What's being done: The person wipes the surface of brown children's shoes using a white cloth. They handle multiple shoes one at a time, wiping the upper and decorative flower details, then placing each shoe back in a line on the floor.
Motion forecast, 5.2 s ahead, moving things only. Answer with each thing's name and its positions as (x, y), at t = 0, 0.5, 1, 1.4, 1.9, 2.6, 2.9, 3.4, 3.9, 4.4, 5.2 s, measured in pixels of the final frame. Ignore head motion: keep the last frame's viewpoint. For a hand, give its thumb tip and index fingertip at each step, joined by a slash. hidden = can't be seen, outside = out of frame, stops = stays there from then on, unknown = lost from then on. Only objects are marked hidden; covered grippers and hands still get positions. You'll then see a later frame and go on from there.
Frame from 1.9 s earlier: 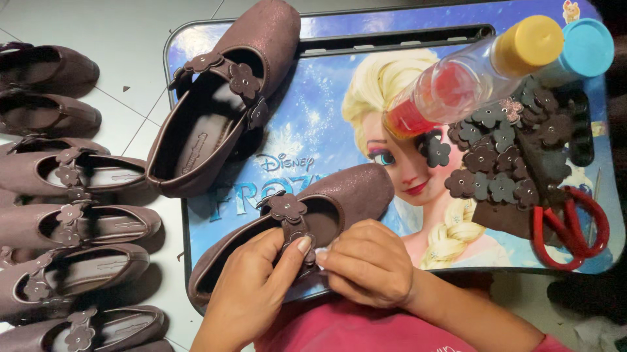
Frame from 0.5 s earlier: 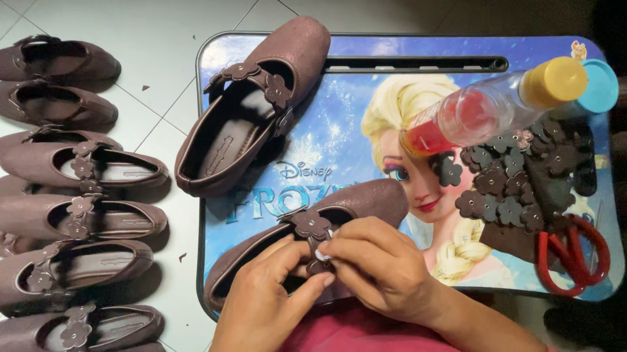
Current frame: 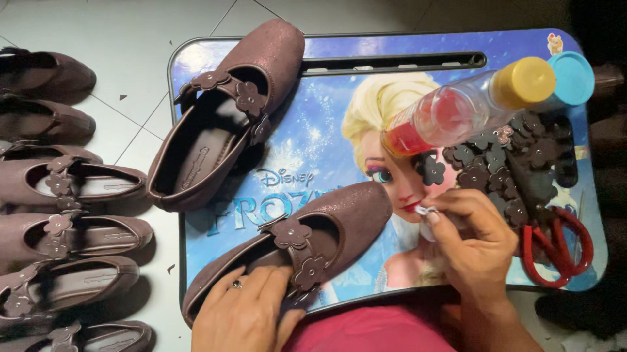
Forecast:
brown shoe with flower strap: (294, 249) (293, 249) (258, 289) (261, 289) (255, 276) (300, 256) (313, 255) (304, 242) (308, 246) (286, 232) (314, 263)
small white cloth: (426, 217) (394, 247) (399, 258) (367, 245) (380, 271) (384, 213) (399, 217) (299, 310) outside (386, 197) (422, 203)
left hand: (302, 314)/(292, 265) (277, 298)/(282, 280) (229, 310)/(235, 292) (226, 313)/(234, 292) (228, 303)/(237, 281) (242, 320)/(205, 306) (273, 340)/(222, 274) (229, 294)/(244, 270) (233, 288)/(241, 266) (193, 264)/(228, 252) (259, 333)/(217, 264)
right hand: (429, 215)/(428, 204) (401, 239)/(397, 233) (416, 255)/(407, 253) (368, 247)/(361, 242) (383, 271)/(378, 272) (388, 221)/(390, 207) (409, 215)/(410, 198) (317, 319)/(303, 306) outside (394, 205)/(397, 193) (434, 186)/(431, 176)

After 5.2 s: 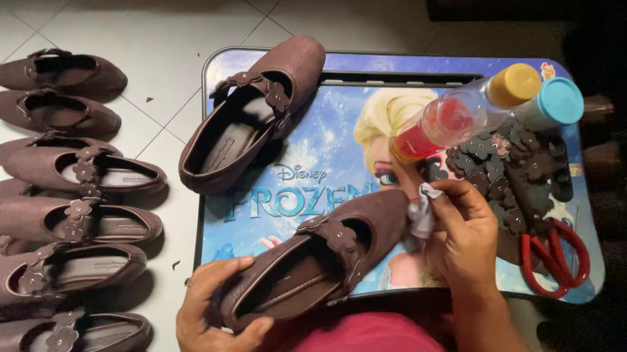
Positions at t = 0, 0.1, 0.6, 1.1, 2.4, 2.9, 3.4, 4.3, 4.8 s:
brown shoe with flower strap: (318, 259) (319, 254) (316, 253) (348, 277) (353, 299) (304, 267) (314, 276) (296, 264) (296, 256)
small white cloth: (423, 210) (425, 215) (395, 218) (432, 243) (462, 224) (438, 233) (442, 228) (345, 294) (340, 275)
left hand: (263, 321)/(226, 254) (269, 314)/(229, 248) (242, 303)/(224, 245) outside/(325, 347) (328, 328)/(251, 286) (252, 308)/(218, 284) (259, 334)/(233, 266) (317, 302)/(302, 293) (316, 287)/(319, 292)
right hand: (434, 195)/(433, 186) (432, 206)/(429, 196) (401, 231)/(403, 212) (439, 246)/(439, 233) (469, 233)/(469, 220) (444, 238)/(443, 228) (450, 236)/(451, 226) (361, 293)/(349, 278) (356, 277)/(344, 262)

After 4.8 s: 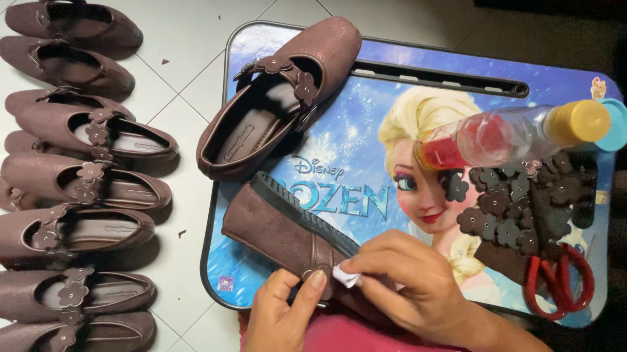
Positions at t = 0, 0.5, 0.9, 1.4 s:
small white cloth: (346, 276) (345, 290) (349, 278) (434, 267)
left hand: (318, 278)/(320, 282) (319, 274)/(321, 288) (323, 265)/(324, 280) (320, 266)/(315, 258)
right hand: (361, 279)/(352, 264) (357, 288)/(350, 274) (360, 281)/(353, 267) (441, 273)/(441, 253)

